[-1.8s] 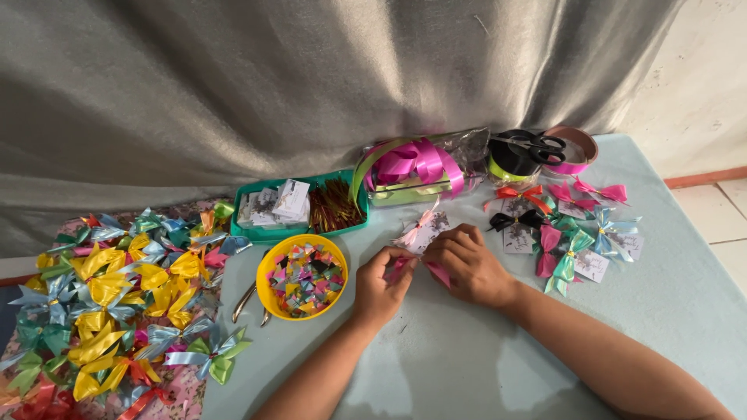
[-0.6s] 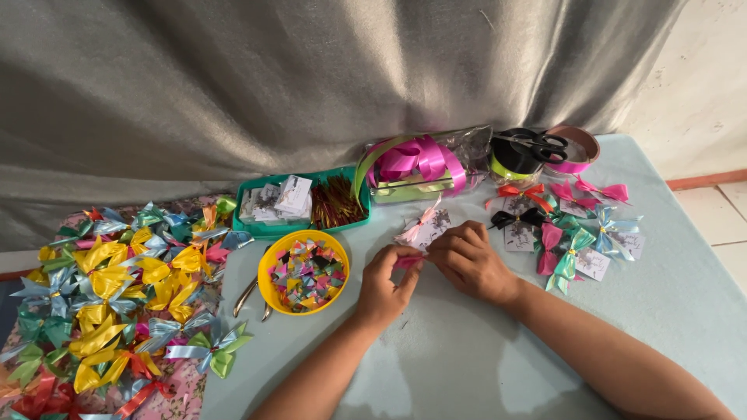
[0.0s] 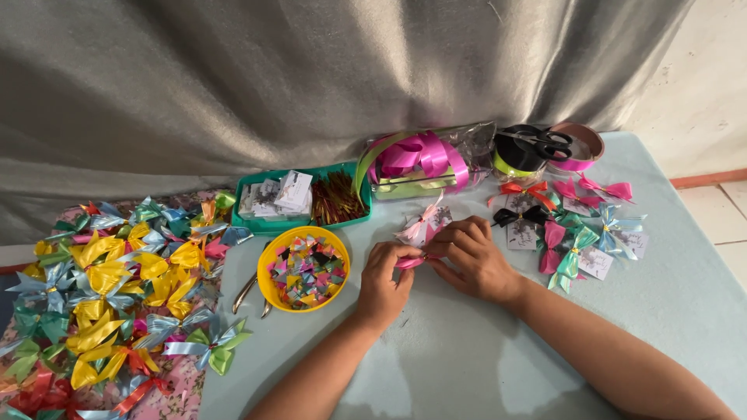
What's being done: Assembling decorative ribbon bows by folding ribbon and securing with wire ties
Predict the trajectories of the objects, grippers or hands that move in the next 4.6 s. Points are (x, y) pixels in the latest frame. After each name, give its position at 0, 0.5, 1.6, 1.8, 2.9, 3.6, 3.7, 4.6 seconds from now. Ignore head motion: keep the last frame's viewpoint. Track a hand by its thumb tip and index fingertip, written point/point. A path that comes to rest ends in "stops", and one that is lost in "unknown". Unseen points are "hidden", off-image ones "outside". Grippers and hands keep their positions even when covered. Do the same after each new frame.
hot pink ribbon bow with gold wire tie: (416, 260) (421, 262) (412, 265) (413, 262) (423, 251) (430, 263) (431, 263) (424, 257)
left hand: (410, 261)/(418, 252) (432, 270)/(421, 251) (424, 260)/(425, 260) (426, 259)/(424, 254) (415, 250)/(421, 249) (421, 257)/(424, 258) (422, 257)/(424, 258) (417, 253)/(416, 253)
right hand: (427, 260)/(427, 249) (430, 252)/(435, 253) (432, 255)/(430, 256) (431, 255)/(428, 253) (433, 253)/(430, 265) (439, 257)/(432, 255) (447, 252)/(434, 251) (430, 266)/(430, 267)

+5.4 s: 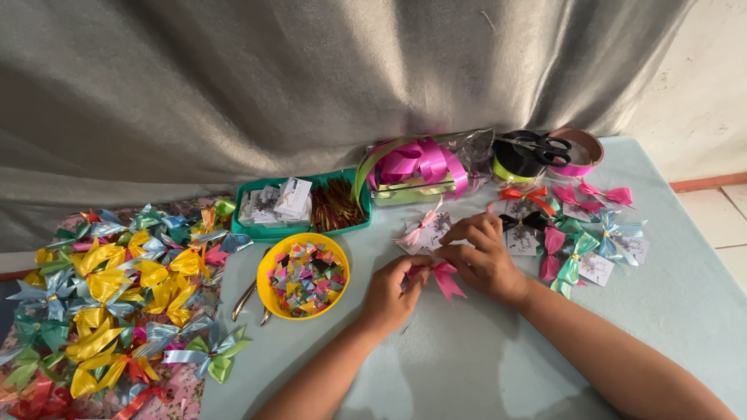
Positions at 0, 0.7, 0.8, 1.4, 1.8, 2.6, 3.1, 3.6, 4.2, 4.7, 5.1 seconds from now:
hot pink ribbon bow with gold wire tie: (435, 271) (440, 276) (440, 275) (413, 248) (419, 255) (417, 257) (418, 257) (418, 256) (416, 256) (420, 261) (420, 263)
left hand: (426, 270)/(431, 263) (432, 274)/(438, 273) (430, 273)/(436, 271) (409, 256)/(408, 252) (417, 262)/(416, 261) (418, 260)/(412, 260) (418, 265)/(417, 267) (412, 260)/(412, 256) (417, 256)/(417, 259) (424, 262)/(418, 264) (424, 267)/(421, 266)
right hand: (441, 252)/(438, 253) (448, 255)/(439, 262) (450, 256)/(440, 262) (433, 267)/(432, 267) (427, 268)/(430, 262) (427, 269)/(428, 267) (430, 266)/(428, 262) (429, 266)/(426, 264) (422, 279)/(420, 256) (425, 268)/(424, 266) (430, 264)/(430, 267)

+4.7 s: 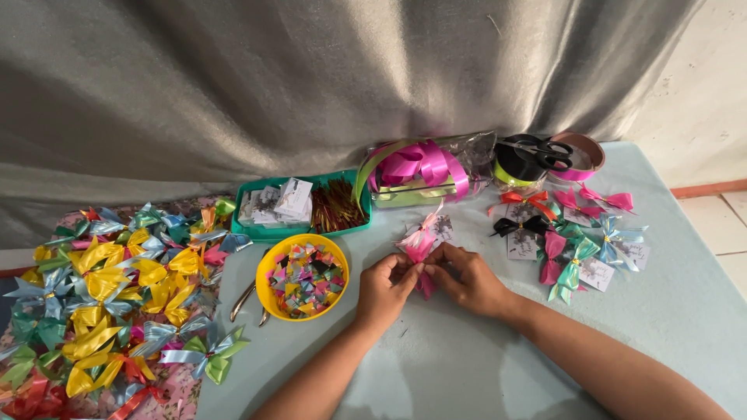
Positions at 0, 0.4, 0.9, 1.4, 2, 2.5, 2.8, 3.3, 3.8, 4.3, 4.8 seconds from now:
hot pink ribbon bow with gold wire tie: (420, 264) (421, 266) (400, 250) (400, 251) (403, 251) (406, 252) (403, 248) (406, 250) (406, 251) (407, 252) (413, 254)
small clear packet with printed card: hidden hidden hidden hidden (428, 253) (427, 253) (448, 237) (443, 242) (441, 242) (440, 241) (424, 260)
left hand: (425, 265)/(419, 267) (424, 270)/(421, 270) (401, 255)/(398, 256) (402, 252)/(399, 240) (404, 259)/(402, 249) (406, 256)/(405, 256) (403, 251)/(402, 254) (409, 255)/(405, 259) (408, 255)/(405, 258) (409, 255)/(405, 258) (410, 257)/(411, 259)
right hand: (425, 271)/(424, 269) (431, 267)/(430, 270) (444, 243)/(446, 235) (424, 262)/(428, 232) (419, 273)/(423, 238) (426, 258)/(429, 245) (464, 226)/(459, 217) (459, 233)/(458, 225) (458, 234)/(454, 228) (457, 235)/(452, 228) (431, 260)/(429, 241)

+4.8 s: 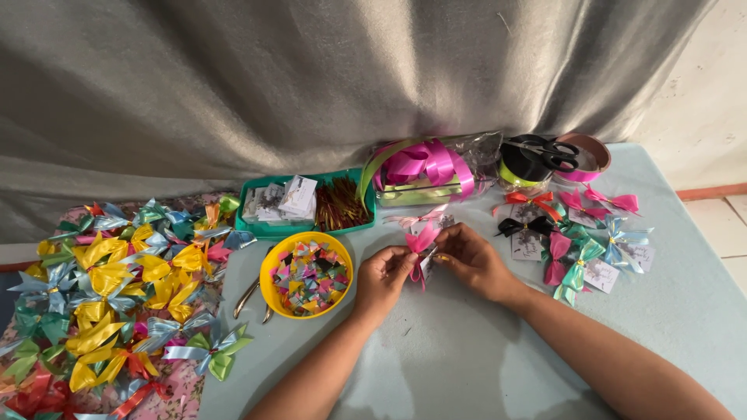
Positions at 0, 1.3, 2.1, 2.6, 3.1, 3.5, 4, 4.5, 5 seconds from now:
hot pink ribbon bow with gold wire tie: (418, 253) (418, 258) (424, 266) (428, 265) (421, 266) (424, 261) (426, 262) (421, 266) (424, 268)
small clear packet with printed card: (428, 259) (433, 266) (435, 270) (444, 267) (438, 269) stops
left hand: (415, 256)/(415, 258) (414, 259)/(416, 259) (424, 265)/(420, 264) (427, 264)/(425, 265) (418, 260)/(418, 264) (419, 258)/(421, 263) (425, 264)/(424, 261) (419, 263)/(419, 261) (425, 268)/(422, 269)
right hand: (436, 260)/(433, 240) (440, 261)/(428, 258) (432, 268)/(430, 261) (432, 267)/(437, 257) (427, 273)/(436, 237) (429, 271)/(440, 234) (434, 267)/(446, 232) (432, 265)/(436, 229) (435, 269)/(437, 234)

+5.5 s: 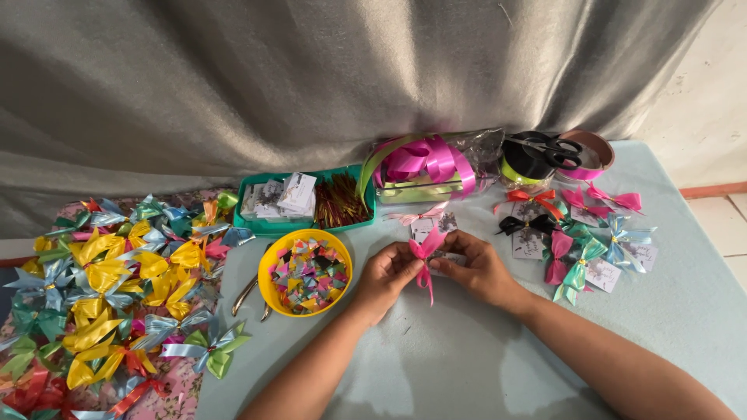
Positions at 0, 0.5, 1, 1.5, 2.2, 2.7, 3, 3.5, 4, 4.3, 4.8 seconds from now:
small clear packet with printed card: (441, 264) (444, 263) (444, 264) (446, 269) (447, 264) (449, 262) (450, 262) (450, 259) (452, 261) (451, 261) (455, 256)

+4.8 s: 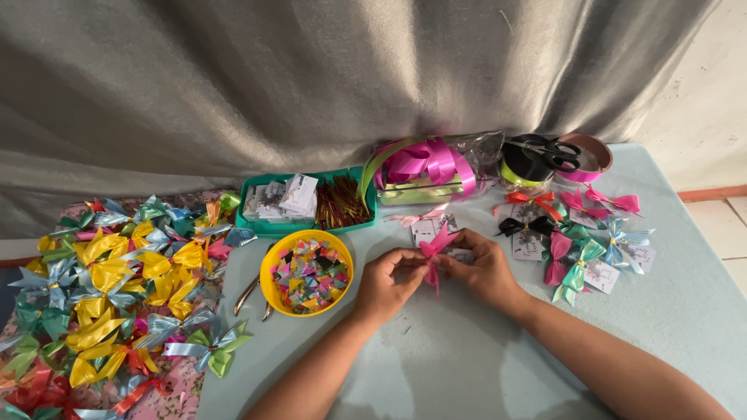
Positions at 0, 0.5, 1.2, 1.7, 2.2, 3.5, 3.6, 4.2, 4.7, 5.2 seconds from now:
hot pink ribbon bow with gold wire tie: (432, 257) (426, 258) (429, 262) (428, 264) (429, 260) (418, 278) (419, 280) (422, 289) (421, 291) (424, 270)
small clear packet with printed card: (455, 257) (452, 260) (453, 262) (452, 262) (451, 263) (429, 283) (429, 283) (415, 304) (416, 301) (435, 288)
left hand: (430, 265)/(429, 260) (419, 258)/(421, 258) (423, 260)/(422, 260) (419, 258)/(414, 253) (426, 263)/(422, 256) (421, 270)/(421, 265) (425, 277)/(424, 272) (428, 289)/(427, 280) (430, 288)/(426, 280) (427, 271)/(424, 262)
right hand: (432, 258)/(439, 250) (427, 264)/(434, 243) (427, 267)/(437, 243) (430, 270)/(439, 248) (429, 265)/(438, 248) (445, 271)/(433, 268) (440, 278)/(430, 271) (431, 299)/(426, 293) (430, 292)/(431, 286) (431, 270)/(431, 257)

